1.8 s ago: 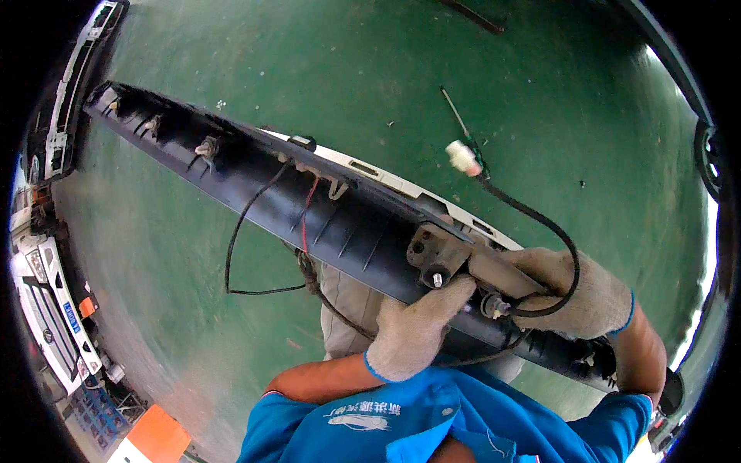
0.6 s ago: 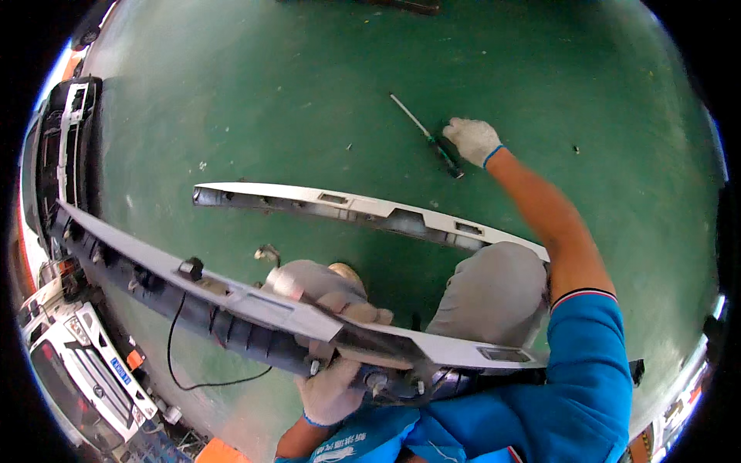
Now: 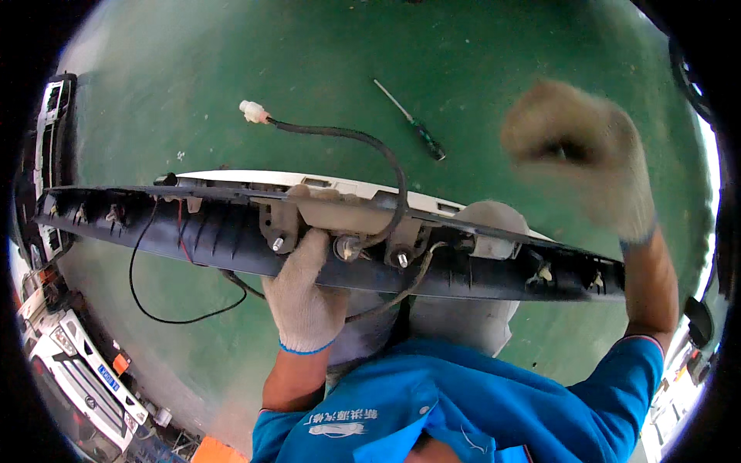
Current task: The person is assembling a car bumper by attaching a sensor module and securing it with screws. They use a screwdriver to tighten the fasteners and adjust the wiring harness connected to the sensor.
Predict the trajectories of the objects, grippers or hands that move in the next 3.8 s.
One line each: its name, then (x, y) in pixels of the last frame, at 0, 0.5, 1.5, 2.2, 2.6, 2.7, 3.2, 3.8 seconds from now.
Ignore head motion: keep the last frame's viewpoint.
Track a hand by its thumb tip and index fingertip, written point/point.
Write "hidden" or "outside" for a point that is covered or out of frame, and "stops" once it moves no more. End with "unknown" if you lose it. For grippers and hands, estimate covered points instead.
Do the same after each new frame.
long car trim panel with sensor module and wiring: (330, 240) (337, 217) (336, 221) (353, 214) (355, 225) (356, 222) (345, 206) (348, 218)
left hand: (352, 252)/(337, 216) (343, 225)/(329, 186) (316, 221)/(327, 197) (350, 219)/(328, 182) (350, 224)/(328, 187) (353, 225)/(330, 189) (328, 204)/(333, 179) (332, 212)/(318, 173)
right hand: (524, 169)/(518, 150) (442, 234)/(432, 216) (424, 236)/(417, 224) (453, 225)/(452, 212) (459, 224)/(458, 209) (458, 221)/(456, 206) (446, 201)/(448, 180) (451, 215)/(457, 184)

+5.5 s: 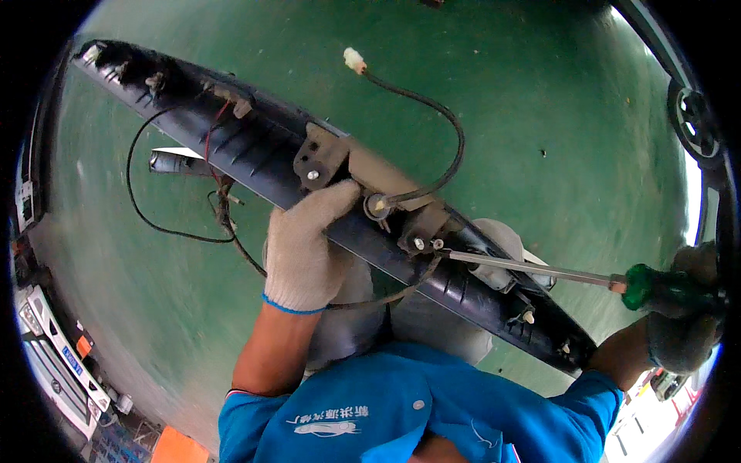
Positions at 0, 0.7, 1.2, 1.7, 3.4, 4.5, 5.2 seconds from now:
long car trim panel with sensor module and wiring: (365, 203) (352, 218) (362, 213) (369, 209) (375, 203) (339, 214) (338, 201)
green-handled screwdriver: (614, 282) (614, 295) (607, 313) (593, 340) outside outside (578, 422)
small metal screw: (438, 244) (437, 258) (434, 262) (431, 269) (414, 298) (381, 283) (381, 276)
left hand: (347, 192)/(349, 158) (331, 208)/(334, 169) (343, 206)/(343, 185) (354, 208)/(349, 180) (350, 224)/(342, 201) (320, 221)/(315, 195) (334, 208)/(324, 168)

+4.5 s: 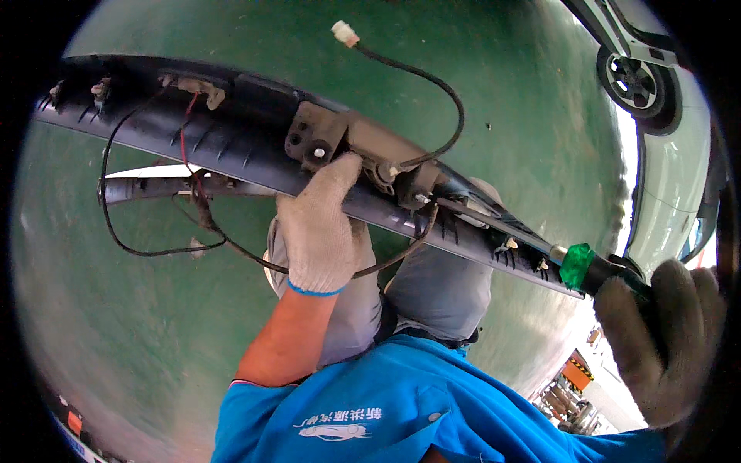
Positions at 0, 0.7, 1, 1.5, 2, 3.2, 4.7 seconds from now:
long car trim panel with sensor module and wiring: (370, 169) (372, 157) (385, 157) (382, 148) (376, 151) (383, 149) (390, 148)
green-handled screwdriver: (559, 256) (575, 209) (568, 242) (566, 230) (566, 225) (569, 236) (583, 194)
small metal screw: (433, 198) (439, 188) (449, 189) hidden hidden hidden hidden
left hand: (353, 177)/(349, 156) (372, 162)/(355, 134) (367, 176)/(367, 149) (382, 164)/(366, 133) (369, 170)/(360, 139) (367, 169)/(378, 136) (376, 154)/(373, 137)
right hand: (628, 299)/(625, 254) (636, 265)/(625, 198) (594, 281)/(609, 217) (588, 259)/(601, 203) (589, 256)/(599, 202) (621, 246)/(631, 195) unknown

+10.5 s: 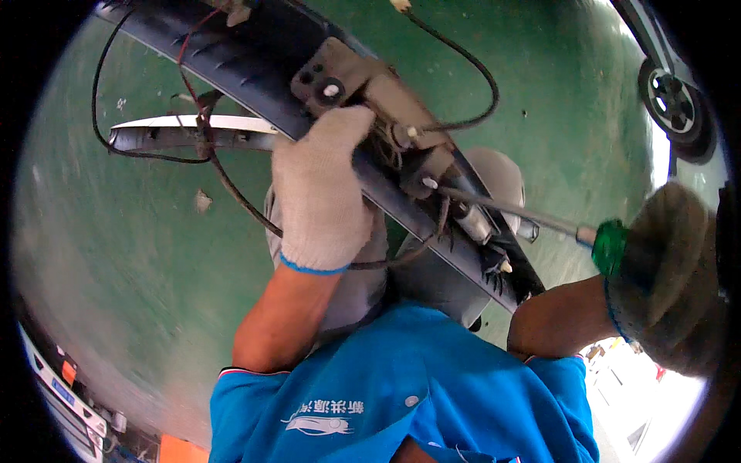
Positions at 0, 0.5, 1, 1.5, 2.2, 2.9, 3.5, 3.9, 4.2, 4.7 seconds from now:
long car trim panel with sensor module and wiring: (387, 134) (402, 139) (394, 134) (407, 133) (419, 127) (421, 129) (425, 124) stops
green-handled screwdriver: hidden hidden hidden hidden hidden (594, 251) (592, 234) (595, 237) (599, 209) (598, 219)
left hand: (353, 107)/(362, 104) (372, 118)/(377, 112) (368, 124)/(372, 116) (379, 126)/(389, 121) (389, 105)/(399, 107) (395, 103)/(395, 96) (400, 95)/(400, 88) (400, 101)/(397, 87) (394, 100)/(396, 92) (400, 96)/(397, 85)

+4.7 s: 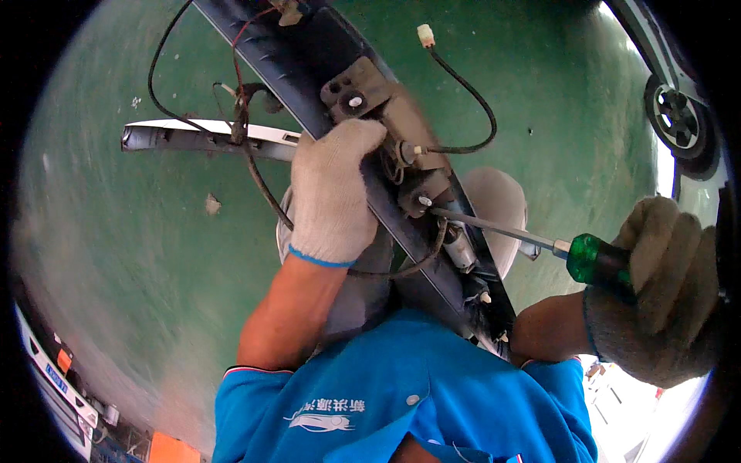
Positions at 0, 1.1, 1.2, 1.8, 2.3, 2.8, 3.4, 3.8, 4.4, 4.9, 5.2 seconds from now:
long car trim panel with sensor module and wiring: (395, 149) (398, 155) (392, 153) (362, 151) (355, 157) (353, 154) (351, 155) (340, 160) (296, 194) (250, 274) (225, 289)
green-handled screwdriver: (562, 249) (558, 267) (554, 256) (592, 293) (612, 233) (603, 267) (606, 244) (564, 174) (552, 166) (455, 131) hidden
small metal screw: hidden hidden hidden hidden (403, 211) (402, 208) (403, 209) (394, 213) (365, 236) hidden hidden
left hand: (375, 126)/(374, 115) (370, 136)/(382, 134) (369, 136)/(380, 133) (338, 130)/(353, 122) (331, 137)/(338, 131) (330, 130)/(337, 124) (335, 130)/(345, 125) (315, 138)/(325, 123) (275, 179)/(276, 120) (230, 260)/(192, 238) (201, 263)/(173, 207)

